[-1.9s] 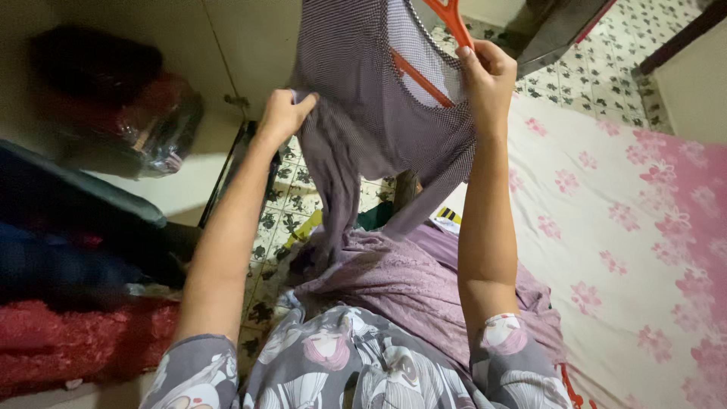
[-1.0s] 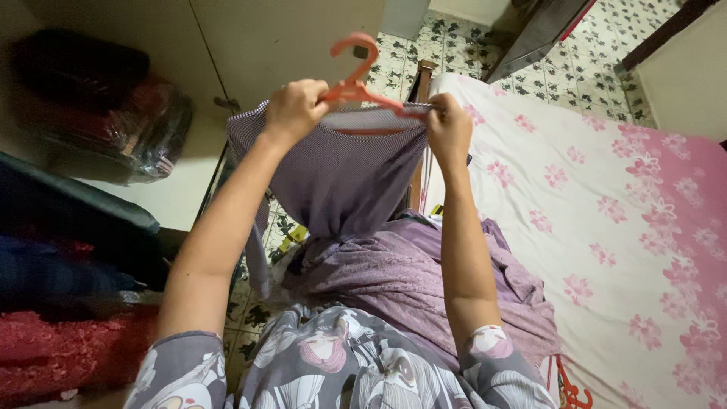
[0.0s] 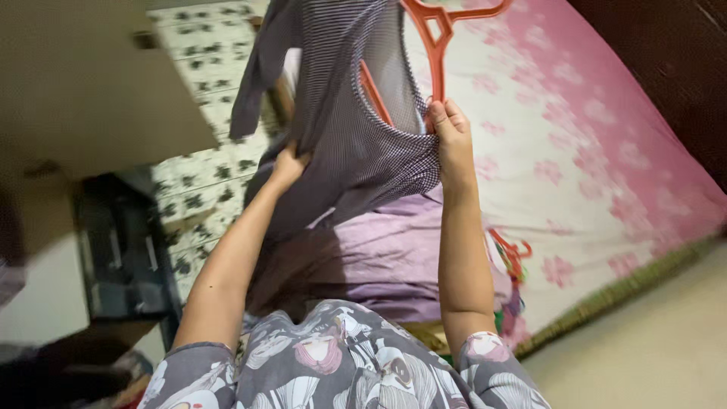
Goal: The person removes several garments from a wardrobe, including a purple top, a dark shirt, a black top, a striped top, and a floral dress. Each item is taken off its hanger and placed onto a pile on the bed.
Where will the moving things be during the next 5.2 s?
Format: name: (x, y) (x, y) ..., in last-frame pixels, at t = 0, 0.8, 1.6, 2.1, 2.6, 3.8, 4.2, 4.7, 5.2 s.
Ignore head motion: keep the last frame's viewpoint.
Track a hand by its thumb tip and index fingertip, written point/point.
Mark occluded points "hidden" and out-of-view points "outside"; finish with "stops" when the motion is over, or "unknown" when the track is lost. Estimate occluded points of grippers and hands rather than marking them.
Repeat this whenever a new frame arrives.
purple checked top on orange hanger: (346, 142) (467, 220) (408, 198) stops
dark teal shirt on green hanger: outside outside outside outside outside outside outside outside (145, 166)
left hand: (310, 149)/(296, 137) (469, 200)/(473, 190) (286, 194)/(290, 190) (37, 237)/(10, 224) unknown
right hand: (436, 104)/(428, 110) (560, 265)/(581, 260) (294, 196)/(284, 191) (84, 260)/(74, 261) outside outside outside outside/(4, 83) (151, 81)/(154, 88)

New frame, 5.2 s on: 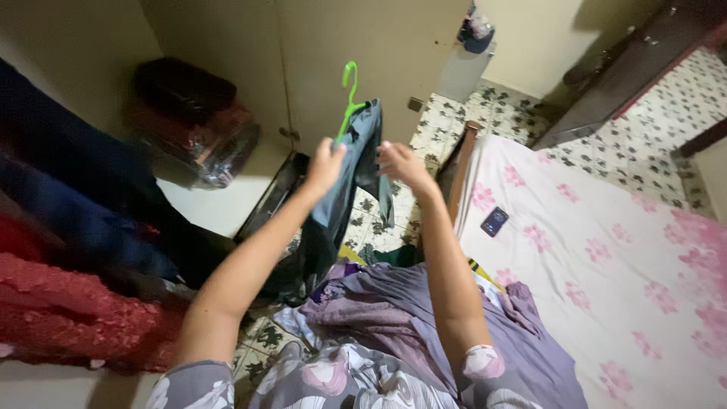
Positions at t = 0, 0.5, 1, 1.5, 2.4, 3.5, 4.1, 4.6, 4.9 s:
dark teal shirt on green hanger: (338, 193) (374, 241) (385, 225) (390, 243) (385, 235) (574, 360) outside (386, 253) (386, 253)
left hand: (344, 144)/(338, 144) (347, 176)/(341, 162) (375, 145)/(354, 159) (395, 162)/(389, 167) (411, 166)/(408, 157) (514, 306)/(510, 303) (590, 361)/(602, 335) (515, 312)/(516, 312) (404, 242)/(404, 244)
right hand: (387, 145)/(383, 149) (394, 176)/(391, 175) (460, 152)/(458, 153) (442, 179)/(442, 179) (450, 209)/(451, 214) outside outside (516, 306)/(514, 297) (403, 239)/(397, 233)

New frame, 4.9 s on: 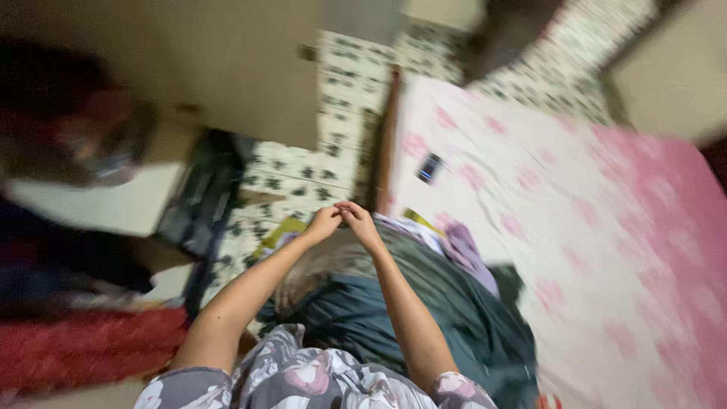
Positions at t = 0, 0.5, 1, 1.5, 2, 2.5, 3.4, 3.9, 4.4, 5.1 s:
black top on red hanger: outside outside outside outside outside outside (262, 172) (272, 178) (269, 199) (290, 202)
left hand: (345, 213)/(347, 214) (86, 156)/(75, 140) unknown
right hand: (343, 210)/(337, 205) (172, 186)/(166, 184) outside outside outside outside (306, 65)/(310, 68) (343, 90)/(361, 88) (270, 106)/(279, 100) (325, 152)/(315, 139)

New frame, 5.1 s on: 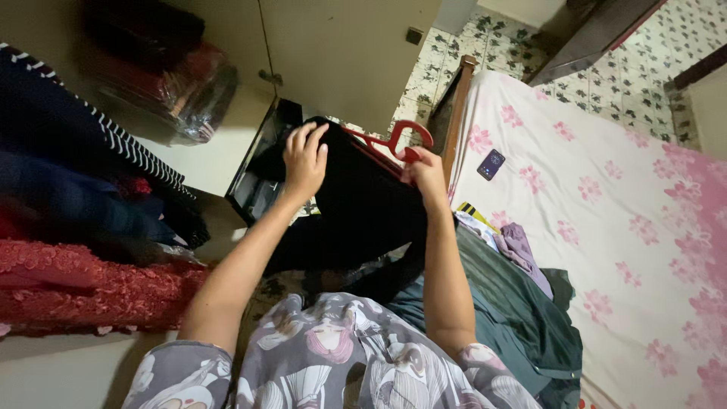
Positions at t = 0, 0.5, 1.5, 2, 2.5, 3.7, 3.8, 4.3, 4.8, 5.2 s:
black top on red hanger: (358, 210) (361, 217) (338, 213) (335, 209) (337, 200) (355, 222) (366, 227) (465, 226) (496, 295) (538, 333)
left hand: (325, 146)/(326, 127) (339, 133)/(339, 133) (341, 141)/(332, 148) (330, 142)/(326, 144) (311, 134)/(268, 98) (352, 166)/(346, 139) (363, 169)/(360, 144) (500, 179)/(506, 151) (568, 315)/(572, 299) (605, 356)/(614, 338)
right hand: (410, 169)/(402, 154) (421, 151)/(414, 158) (406, 153)/(417, 156) (418, 137)/(425, 134) (401, 147)/(409, 146) (421, 180)/(423, 179) (428, 188)/(428, 188) (578, 254)/(571, 250) (589, 359)/(583, 354) outside

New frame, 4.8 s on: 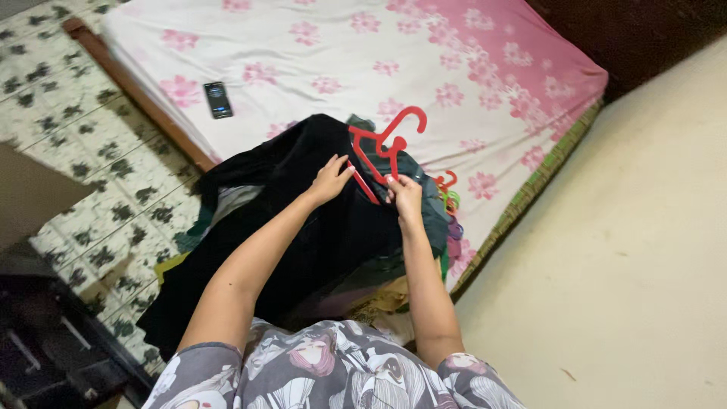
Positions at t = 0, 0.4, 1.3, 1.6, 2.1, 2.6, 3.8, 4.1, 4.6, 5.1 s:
black top on red hanger: (301, 227) (373, 192) outside stops
left hand: (352, 168)/(345, 152) (394, 162)/(387, 143) (223, 226)/(226, 218) (116, 308)/(121, 300) outside unknown
right hand: (389, 177)/(385, 178) (461, 152)/(458, 154) (235, 238)/(220, 226) (140, 300)/(115, 308) outside unknown

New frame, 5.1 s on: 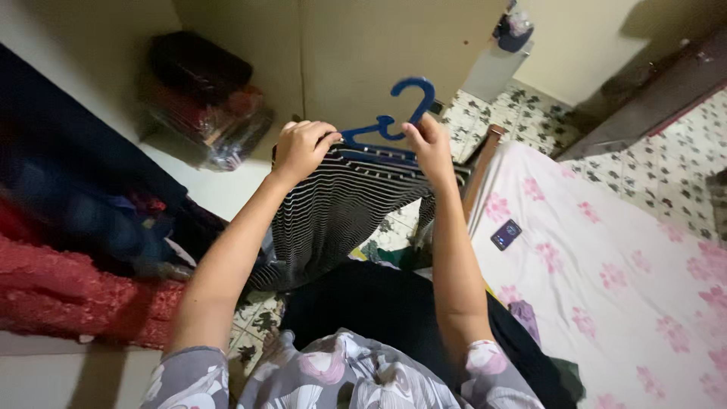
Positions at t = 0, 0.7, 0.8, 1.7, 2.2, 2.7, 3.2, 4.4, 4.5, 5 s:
black-and-white striped top on blue hanger: (346, 204) (376, 221) (376, 223) (354, 225) (357, 228) (361, 223) (363, 228) (423, 250) (420, 277) (458, 329)
left hand: (339, 137)/(334, 136) (392, 150)/(388, 142) (396, 157)/(389, 152) (357, 170)/(354, 162) (358, 166)/(351, 156) (341, 143)/(339, 139) (356, 147)/(350, 134) (421, 221)/(421, 199) (439, 247)/(442, 233) (515, 341)/(521, 335)
right hand: (404, 127)/(409, 125) (423, 149)/(424, 145) (423, 149)/(426, 147) (436, 166)/(439, 167) (412, 177)/(415, 174) (441, 169)/(441, 167) (425, 174)/(426, 171) (501, 240)/(498, 239) (492, 262)/(488, 261) outside/(582, 405)

